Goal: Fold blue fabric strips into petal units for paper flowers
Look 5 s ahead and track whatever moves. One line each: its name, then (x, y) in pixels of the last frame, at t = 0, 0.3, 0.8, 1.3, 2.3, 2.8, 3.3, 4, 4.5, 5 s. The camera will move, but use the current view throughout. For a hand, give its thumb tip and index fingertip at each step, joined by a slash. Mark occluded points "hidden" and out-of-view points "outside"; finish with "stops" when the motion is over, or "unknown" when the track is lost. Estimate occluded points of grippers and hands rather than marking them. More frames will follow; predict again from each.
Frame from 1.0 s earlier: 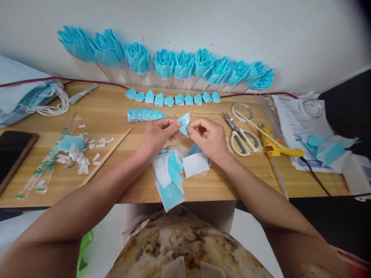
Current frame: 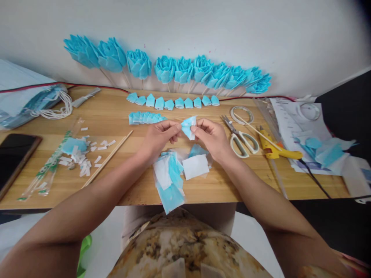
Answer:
folded blue fabric petal: (188, 127) (187, 128) (185, 133) (184, 137) (184, 135) (182, 136) (180, 135) (182, 136) (178, 133) (183, 135)
left hand: (184, 125)/(182, 133) (185, 122)/(182, 134) (187, 130)/(181, 139) (187, 132)/(181, 139) (184, 130)/(179, 138) stops
right hand: (190, 128)/(193, 132) (188, 129)/(191, 134) (186, 131)/(186, 127) (187, 131)/(184, 134) (190, 129)/(188, 128) (191, 131)/(185, 133) (191, 133)/(184, 132) (191, 131)/(185, 131) (187, 134)/(180, 133) (186, 130)/(187, 126)

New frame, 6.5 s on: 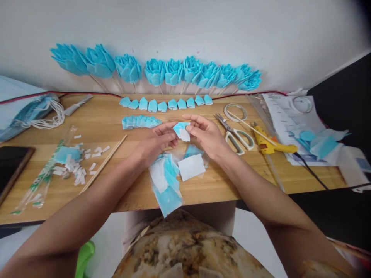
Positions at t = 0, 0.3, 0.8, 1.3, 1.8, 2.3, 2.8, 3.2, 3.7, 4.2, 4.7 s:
folded blue fabric petal: (182, 130) (181, 131) (178, 134) (173, 131) (172, 128) (173, 128) (178, 129) (176, 130) (178, 131) (176, 132) (180, 128)
left hand: (179, 134)/(181, 125) (184, 136)/(178, 139) (183, 135)/(178, 136) (177, 129)/(171, 132) (178, 129)/(172, 134) (178, 130)/(173, 134) (180, 129)/(176, 135) (179, 129)/(173, 138) (183, 132)/(175, 140) (176, 134)/(170, 141) (173, 127)/(171, 136)
right hand: (185, 127)/(182, 117) (184, 128)/(181, 119) (180, 132)/(178, 121) (187, 133)/(176, 125) (178, 135)/(175, 137) (176, 134)/(181, 133) (180, 134)/(177, 126) (177, 137)/(175, 129) (178, 136)/(176, 130) (180, 140)/(176, 132) (186, 130)/(188, 134)

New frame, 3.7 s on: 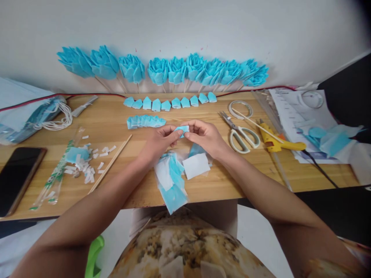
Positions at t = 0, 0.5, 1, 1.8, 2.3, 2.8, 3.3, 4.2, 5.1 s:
left hand: (187, 131)/(179, 139) (181, 134)/(175, 140) (178, 126)/(175, 135) (178, 124)/(176, 131) (179, 128)/(176, 129) (174, 122)/(179, 122) (182, 132)/(176, 137) (179, 132)/(172, 136) (180, 135)/(174, 141)
right hand: (183, 136)/(181, 129) (185, 139)/(180, 132) (190, 129)/(193, 133) (186, 130)/(189, 133) (184, 134)/(188, 138) (185, 132)/(189, 135) (184, 131)/(188, 135) (233, 116)/(230, 122) (209, 123)/(205, 125)

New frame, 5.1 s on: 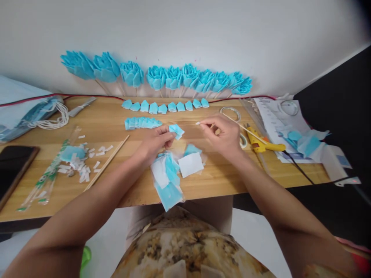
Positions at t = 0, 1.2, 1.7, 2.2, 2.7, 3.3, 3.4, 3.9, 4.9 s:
left hand: (176, 135)/(170, 141) (176, 135)/(170, 138) (176, 133)/(170, 138) (177, 134)/(172, 138) (176, 132)/(171, 136) (178, 132)/(173, 137) (178, 132)/(172, 138) (176, 133)/(170, 137) (174, 130)/(176, 124)
right hand: (203, 125)/(199, 127) (186, 133)/(182, 138) (187, 134)/(179, 134) (185, 131)/(183, 134) (182, 130)/(180, 134) (182, 130)/(181, 134) (182, 131)/(180, 135) (193, 119)/(189, 123) (184, 134)/(177, 122)

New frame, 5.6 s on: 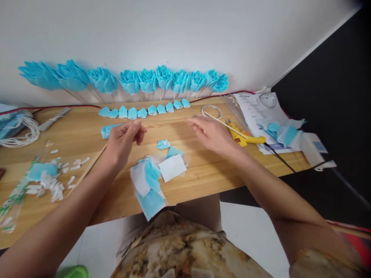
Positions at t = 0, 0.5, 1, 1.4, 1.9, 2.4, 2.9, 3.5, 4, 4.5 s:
white-handled scissors: (200, 134) (200, 134) (200, 134) (200, 134) (210, 135) (201, 127) (151, 141) (161, 140) (160, 140) (167, 143)
white tape roll: (212, 112) (212, 112) (215, 113) (207, 98) (168, 116) (149, 119) (144, 118) (148, 117) (159, 123) (160, 127)
thin wooden stick: (227, 126) (220, 121) (246, 132) (242, 138) (224, 136) stops
left hand: (141, 122)/(145, 134) (185, 127)/(187, 129) (208, 119)/(210, 118) (200, 105)/(199, 106) (160, 113)/(163, 124) (138, 120)/(144, 128) (132, 119)/(140, 126) (139, 124)/(148, 130) (152, 135)/(157, 138) (151, 134)/(152, 144)
right hand: (198, 124)/(187, 118) (223, 126)/(216, 119) (238, 131)/(231, 122) (228, 126)/(226, 123) (211, 134)/(207, 129) (207, 129)/(203, 115) (186, 138)/(171, 137) (190, 143)/(164, 147) (184, 140)/(168, 152) (180, 147)/(165, 149)

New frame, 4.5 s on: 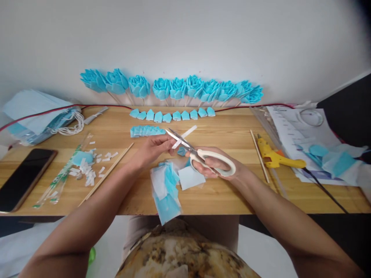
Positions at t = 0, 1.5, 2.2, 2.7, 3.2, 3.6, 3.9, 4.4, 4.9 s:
white-handled scissors: (202, 157) (202, 156) (199, 166) (203, 159) (200, 157) (201, 156) (202, 157) (201, 159) (190, 178)
white tape roll: (185, 135) (183, 132) (174, 130) (178, 132) (182, 129) (183, 129) (183, 129) (184, 129) (183, 134)
left hand: (177, 141)/(176, 151) (177, 139)/(176, 151) (169, 133)/(171, 145) (167, 131)/(173, 145) (174, 136)/(177, 147) (176, 136)/(176, 150) (174, 139)/(176, 151) (174, 139)/(172, 152) (176, 138)/(173, 148)
right hand: (206, 159)/(188, 158) (203, 155)/(190, 160) (194, 178)/(186, 166) (209, 167)/(191, 164) (204, 160)/(189, 160) (203, 155)/(190, 161) (205, 154)/(191, 162) (201, 160)/(190, 165) (181, 190)/(183, 175)

